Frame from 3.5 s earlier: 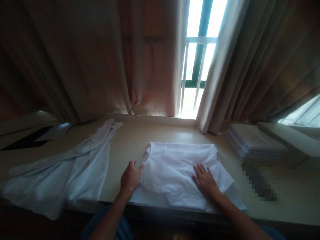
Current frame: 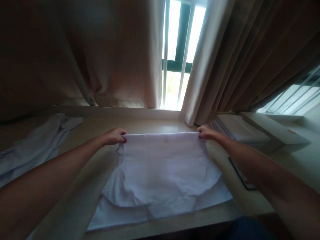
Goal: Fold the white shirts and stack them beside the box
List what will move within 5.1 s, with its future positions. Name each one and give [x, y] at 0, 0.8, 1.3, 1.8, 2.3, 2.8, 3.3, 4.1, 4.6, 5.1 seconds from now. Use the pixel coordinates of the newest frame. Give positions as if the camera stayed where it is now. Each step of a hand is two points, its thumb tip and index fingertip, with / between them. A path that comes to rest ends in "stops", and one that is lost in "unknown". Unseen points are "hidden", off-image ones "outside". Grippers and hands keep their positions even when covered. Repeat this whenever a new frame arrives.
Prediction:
white shirt: [162, 177] [167, 188] [167, 189] [166, 189] [168, 191] [165, 189] stops
left hand: [125, 141]/[125, 141] [94, 219]/[102, 219] [95, 218]/[105, 217] [88, 225]/[102, 219] [138, 215]/[142, 200] [162, 184]/[164, 169] [165, 183]/[164, 169] [155, 181]/[144, 167] [130, 182]/[120, 169] [112, 205]/[101, 200]
right hand: [201, 132]/[201, 136] [232, 198]/[225, 197] [232, 203]/[223, 200] [237, 206]/[227, 202] [213, 208]/[205, 190] [164, 187]/[167, 171] [185, 182]/[189, 166] unknown

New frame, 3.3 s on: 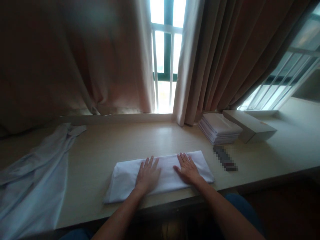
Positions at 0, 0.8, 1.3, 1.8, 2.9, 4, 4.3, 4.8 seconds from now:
left hand: [159, 170]/[159, 159] [151, 169]/[143, 159] [131, 172]/[123, 163] [119, 188]/[109, 188] [117, 192]/[112, 190] [146, 172]/[138, 162] [139, 173]/[128, 164] [140, 170]/[128, 162]

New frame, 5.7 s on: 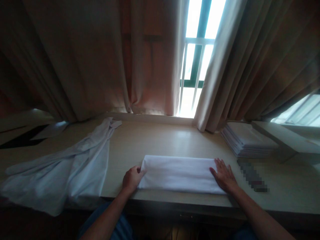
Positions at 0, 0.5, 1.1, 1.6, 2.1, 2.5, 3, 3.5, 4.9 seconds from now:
white shirt: [182, 175] [184, 174] [184, 174] [184, 174] [184, 193] [184, 180] [181, 174] [180, 171] [181, 168]
left hand: [144, 170]/[141, 171] [175, 201]/[178, 183] [183, 189]/[183, 172] [159, 181]/[156, 166] [133, 202]/[147, 195] [136, 180]/[140, 179] [148, 160]/[148, 160] [147, 159]/[144, 161] [175, 174]/[174, 161]
right hand: [212, 169]/[217, 160] [184, 197]/[182, 179] [193, 188]/[195, 172] [214, 195]/[214, 177] [244, 213]/[230, 202] [246, 188]/[241, 185] [219, 161]/[217, 159] [222, 163]/[223, 163] [181, 172]/[179, 162]

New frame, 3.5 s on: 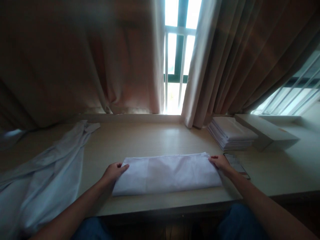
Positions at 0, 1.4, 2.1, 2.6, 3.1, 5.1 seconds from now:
left hand: [129, 166]/[126, 169] [161, 178]/[159, 164] [129, 168]/[123, 167] [129, 167]/[123, 164] [143, 171]/[137, 161] [143, 169]/[138, 160]
right hand: [209, 159]/[209, 159] [167, 176]/[166, 164] unknown

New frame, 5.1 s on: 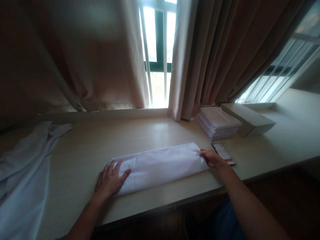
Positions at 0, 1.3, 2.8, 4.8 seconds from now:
white shirt: [159, 168] [155, 168] [161, 170] [132, 176]
left hand: [128, 170]/[121, 162] [135, 163]/[134, 154] [165, 174]/[164, 161] unknown
right hand: [199, 156]/[199, 155] [165, 153]/[163, 148] [198, 155]/[200, 157] [114, 177]/[114, 168]

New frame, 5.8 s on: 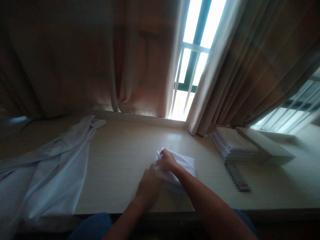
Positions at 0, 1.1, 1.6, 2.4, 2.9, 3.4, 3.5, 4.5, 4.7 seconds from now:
white shirt: [173, 171] [174, 169] [176, 173] [180, 173] [177, 181] [178, 179] [179, 179] [180, 176] [180, 176]
left hand: [161, 178]/[163, 166] [160, 170]/[155, 166] [163, 168]/[157, 162] [169, 169]/[166, 155] [167, 170]/[166, 165] [165, 164]/[163, 156] [164, 162]/[163, 156] [165, 170]/[159, 167] [165, 170]/[160, 166]
right hand: [158, 163]/[160, 156] [198, 185]/[197, 173] [201, 191]/[198, 182] [206, 192]/[198, 172] [204, 195]/[196, 175] [184, 205]/[179, 183] [167, 207]/[169, 182] [157, 197]/[162, 175] [171, 180]/[172, 170]

